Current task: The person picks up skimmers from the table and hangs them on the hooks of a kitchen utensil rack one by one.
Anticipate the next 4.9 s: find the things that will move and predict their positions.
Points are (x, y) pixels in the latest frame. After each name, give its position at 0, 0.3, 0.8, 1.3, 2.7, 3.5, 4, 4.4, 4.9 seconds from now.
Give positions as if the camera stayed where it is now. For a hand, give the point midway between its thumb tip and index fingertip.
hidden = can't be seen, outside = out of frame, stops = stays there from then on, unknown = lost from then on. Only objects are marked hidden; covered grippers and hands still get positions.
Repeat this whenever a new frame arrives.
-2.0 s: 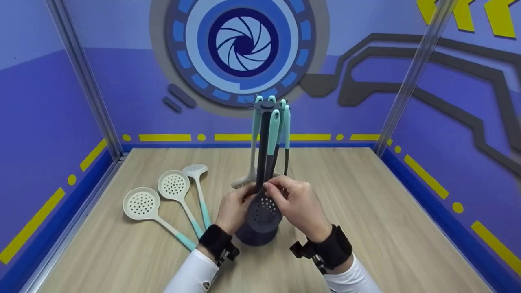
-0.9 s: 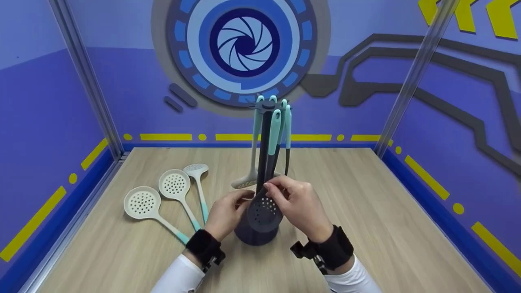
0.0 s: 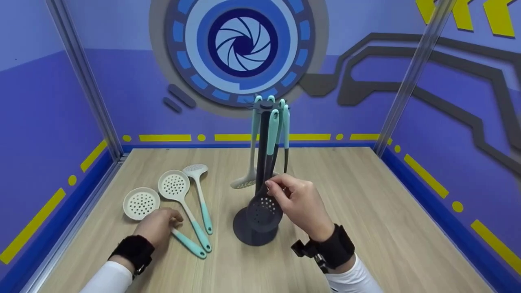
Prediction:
large cream skimmer with teal handle: (155, 216) (155, 217) (157, 218) (165, 212) (232, 194) (243, 196) (246, 196) stops
left hand: (177, 226) (173, 229) (174, 225) (183, 212) (239, 177) (250, 173) stops

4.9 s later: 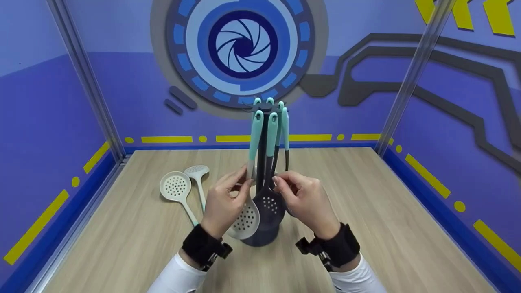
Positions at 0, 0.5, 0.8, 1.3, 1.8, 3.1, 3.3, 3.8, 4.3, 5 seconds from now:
left hand: (253, 176) (253, 178) (252, 179) (252, 182) (250, 184) (250, 186) (251, 186) (250, 188) (242, 188) (221, 196)

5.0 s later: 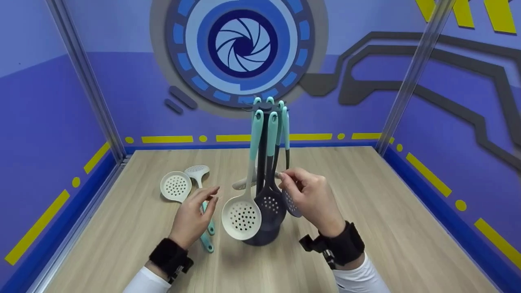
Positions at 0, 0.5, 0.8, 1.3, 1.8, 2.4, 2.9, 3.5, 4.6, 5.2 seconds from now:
medium cream skimmer with teal handle: (183, 201) (183, 201) (184, 202) (184, 202) (180, 203) (182, 198) (183, 190) (197, 183) (217, 171) (224, 173)
left hand: (221, 196) (203, 209) (197, 215) (196, 220) (194, 219) (194, 205) (188, 189) (201, 178) (228, 154) (235, 157)

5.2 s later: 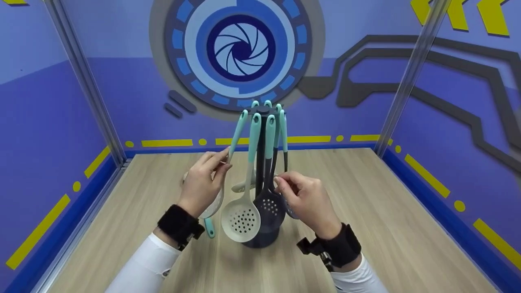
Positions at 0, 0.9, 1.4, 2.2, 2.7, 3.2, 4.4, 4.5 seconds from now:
large cream skimmer with teal handle: (246, 198) (250, 198) (250, 199) (254, 206) (253, 207) (247, 205) (245, 200) (245, 200)
medium cream skimmer with teal handle: (222, 176) (229, 183) (229, 184) (236, 186) (240, 186) stops
left hand: (234, 159) (237, 170) (237, 172) (241, 174) (244, 176) (245, 176) (224, 177) (217, 179)
right hand: (278, 185) (261, 192) (257, 191) (257, 191) (257, 192) (255, 194) (260, 191) (266, 188)

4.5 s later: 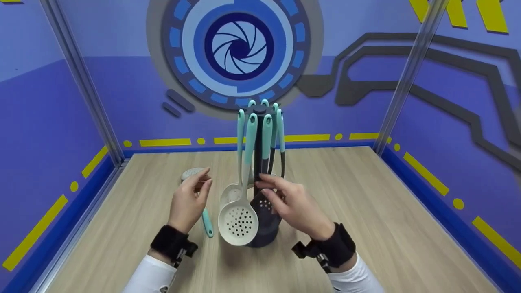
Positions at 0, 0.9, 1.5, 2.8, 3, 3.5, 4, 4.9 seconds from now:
small cream skimmer with teal handle: (192, 175) (196, 187) (195, 186) (188, 176) (185, 176) (198, 170) (213, 166) (225, 169)
left hand: (215, 178) (211, 215) (207, 210) (189, 162) (191, 155) (209, 136) (230, 130) (239, 134)
right hand: (264, 187) (285, 174) (284, 175) (282, 177) stops

